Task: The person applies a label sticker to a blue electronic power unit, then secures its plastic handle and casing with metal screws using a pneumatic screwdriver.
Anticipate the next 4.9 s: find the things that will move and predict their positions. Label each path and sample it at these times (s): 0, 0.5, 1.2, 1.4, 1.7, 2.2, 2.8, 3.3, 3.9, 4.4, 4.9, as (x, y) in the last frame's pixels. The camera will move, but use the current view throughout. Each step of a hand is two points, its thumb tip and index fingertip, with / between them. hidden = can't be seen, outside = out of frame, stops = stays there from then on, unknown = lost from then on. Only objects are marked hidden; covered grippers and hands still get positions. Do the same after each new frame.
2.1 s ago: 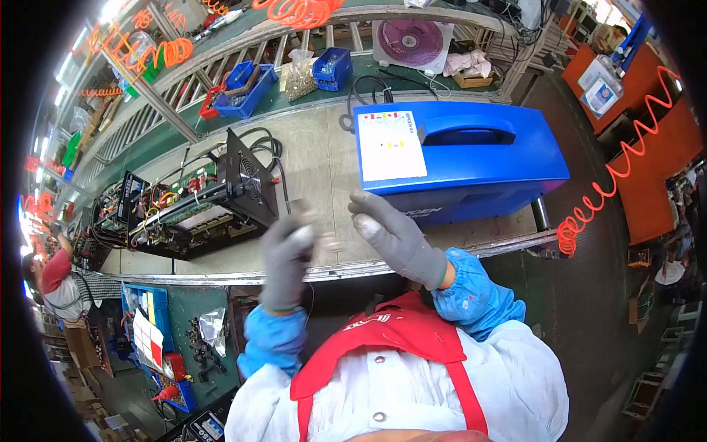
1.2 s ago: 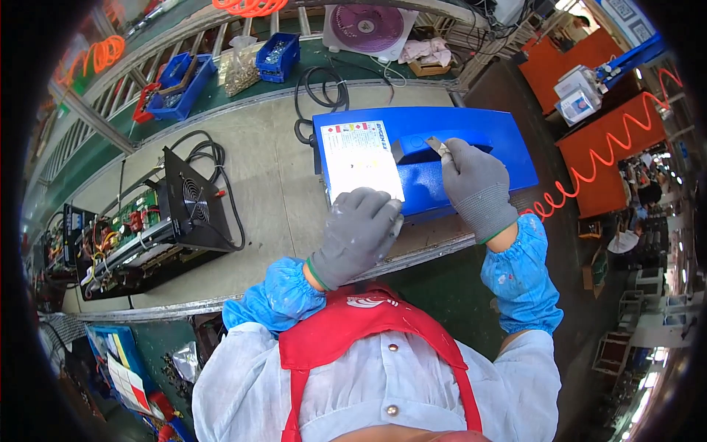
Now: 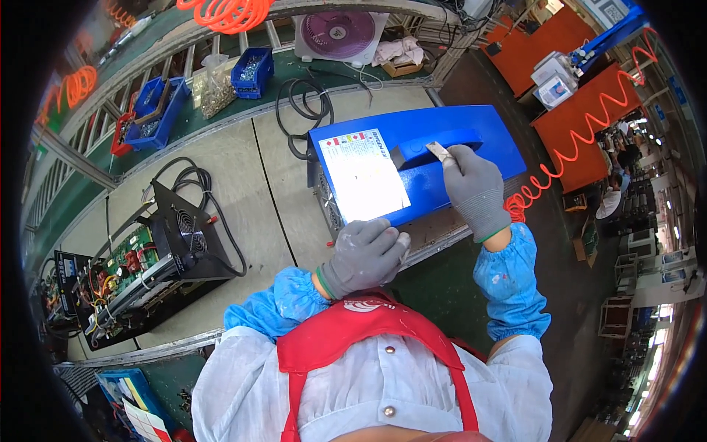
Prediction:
small metal blade with taped handle: (440, 152) (395, 186) (494, 155) (486, 148) (480, 147) (479, 143) (481, 147) (499, 154) (486, 145) (482, 146) (488, 144)
left hand: (398, 250)/(405, 240) (399, 252)/(406, 241) (420, 179)/(417, 136) (414, 167)/(410, 133) (414, 168)/(409, 135) (413, 169)/(410, 138) (411, 171)/(409, 139) (409, 173)/(408, 142) (407, 170)/(406, 139) stops
right hand: (450, 156)/(449, 154) (405, 185)/(395, 184) (499, 165)/(500, 159) (490, 156)/(492, 150) (485, 155)/(486, 149) (485, 160)/(490, 156) (487, 156)/(492, 159) (501, 165)/(505, 163) (493, 147)/(493, 154) (492, 148)/(488, 157) (492, 142)/(493, 155)

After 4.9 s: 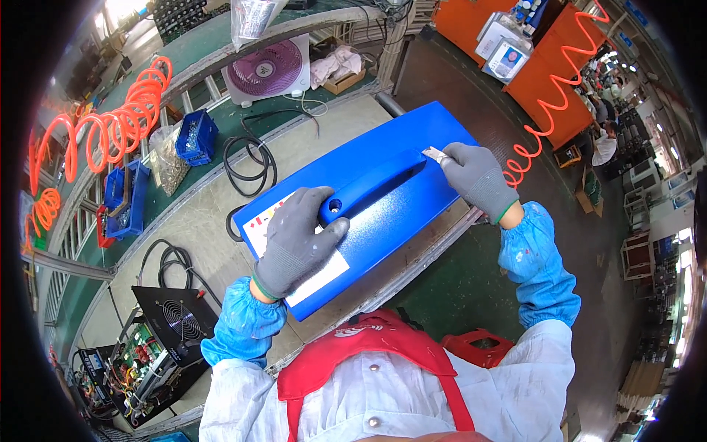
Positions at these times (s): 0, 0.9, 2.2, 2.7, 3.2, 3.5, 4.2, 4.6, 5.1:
small metal blade with taped handle: (436, 156) (420, 149) (450, 145) (424, 159) (444, 150) (419, 184) (368, 248) (365, 250) (363, 252)
left hand: (344, 224)/(330, 196) (344, 224)/(331, 194) (345, 222)/(337, 188) (344, 223)/(334, 189) (338, 227)/(328, 191) (343, 317)/(334, 284) (335, 288)/(319, 271) (339, 280)/(323, 268) (341, 279)/(322, 267)
right hand: (440, 154)/(447, 166) (436, 155)/(424, 161) (472, 145)/(473, 144) (436, 173)/(438, 160) (453, 161)/(447, 158) (349, 313)/(334, 316) (387, 250)/(368, 239) (383, 252)/(365, 242) (379, 246)/(361, 247)

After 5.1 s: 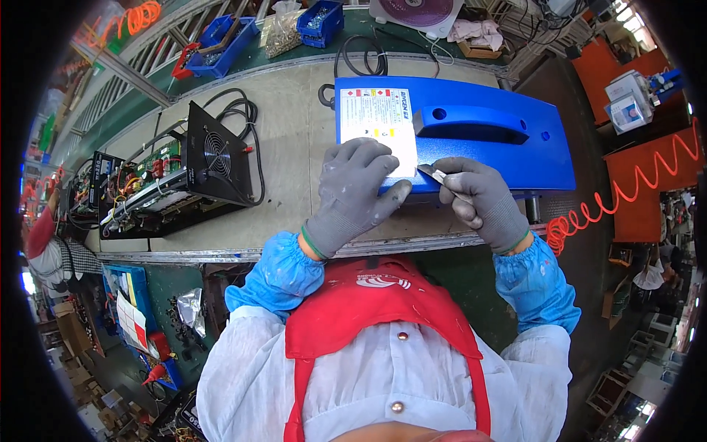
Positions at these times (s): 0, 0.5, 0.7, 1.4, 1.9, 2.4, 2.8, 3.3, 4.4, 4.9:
small metal blade with taped handle: (437, 176) (439, 173) (432, 173) (435, 157) (439, 158) (445, 157) (441, 140) (432, 146) (295, 272) (209, 304)
white warning label sticker with silver back: (378, 131) (378, 131) (378, 131) (378, 131) (378, 123) (384, 126) (376, 118) (363, 90) (197, 302) (194, 311)
left hand: (403, 188)/(394, 165) (406, 190)/(393, 164) (408, 187)/(397, 162) (402, 174)/(401, 158) (392, 160)/(408, 135) (395, 143)/(366, 113) (384, 170)/(383, 158) (350, 65)/(346, 55) (214, 305)/(204, 306) (218, 305)/(226, 295)
right hand: (456, 177)/(436, 172) (453, 176)/(445, 171) (447, 179)/(437, 173) (450, 168)/(436, 163) (458, 168)/(445, 157) (463, 166)/(451, 156) (455, 155)/(442, 140) (449, 159)/(437, 143) (298, 271)/(295, 269) (217, 307)/(216, 298)

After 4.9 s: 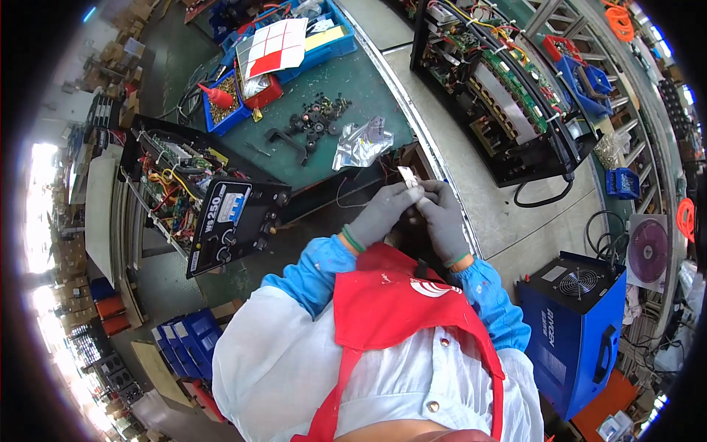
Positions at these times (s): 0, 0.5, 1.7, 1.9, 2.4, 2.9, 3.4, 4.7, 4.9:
pneumatic screwdriver with orange coiled hose: hidden hidden (480, 401) (478, 399) (483, 437) outside outside (624, 399) (628, 400)
left hand: (417, 193)/(426, 197) (369, 101)/(367, 99) (589, 295)/(591, 279) (592, 286)/(592, 272) (593, 297)/(597, 283) (600, 341)/(620, 329) (596, 349)/(617, 336) stops
right hand: (420, 197)/(419, 185) (471, 283)/(470, 280) (536, 384)/(535, 381) (528, 389)/(527, 386) outside outside outside (637, 395)/(645, 376) (627, 399)/(635, 381)

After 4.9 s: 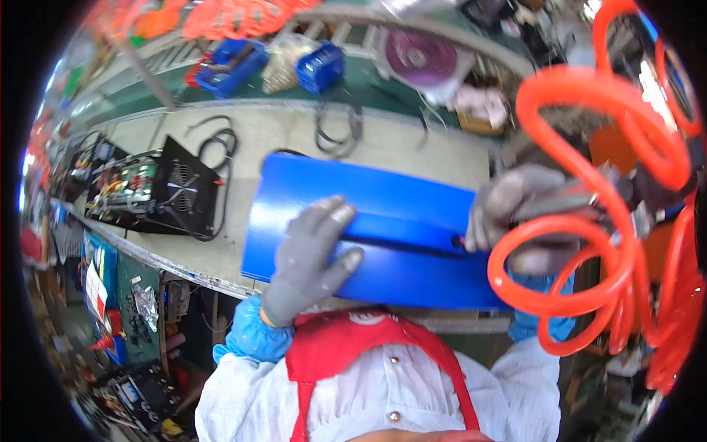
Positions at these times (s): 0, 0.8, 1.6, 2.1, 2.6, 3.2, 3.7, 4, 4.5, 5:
pneumatic screwdriver with orange coiled hose: (558, 207) (521, 226) (569, 213) (555, 212) (553, 193) (528, 201) (497, 213) (556, 217) (533, 200) (530, 205)
left hand: (358, 255)/(350, 210) (367, 254)/(360, 212) (355, 254)/(347, 210) (351, 257)/(343, 216) (354, 243)/(347, 204) (364, 242)/(359, 202) (369, 243)/(363, 202) (373, 241)/(364, 199) (373, 241)/(364, 199) (363, 238)/(352, 198)
right hand: (552, 212)/(529, 173) (530, 207)/(508, 179) (563, 203)/(553, 175) (546, 217)/(545, 179) (555, 218)/(519, 155) (511, 198)/(507, 170) (478, 206)/(488, 177) (542, 212)/(539, 174) (527, 188)/(514, 170) (522, 205)/(511, 194)

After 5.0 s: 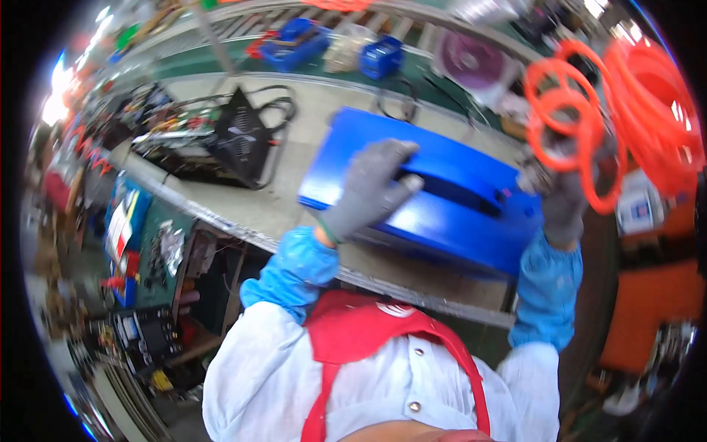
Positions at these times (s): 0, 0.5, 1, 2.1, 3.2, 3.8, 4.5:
pneumatic screwdriver with orange coiled hose: (558, 160) (550, 150) (582, 162) (581, 134) (552, 172) (549, 161) (572, 154)
right hand: (551, 159)/(543, 151) (520, 152)/(525, 135) (570, 144)/(561, 140) (570, 175)/(541, 139) (566, 163)/(554, 139) (529, 158)/(534, 139) (555, 151)/(540, 138)

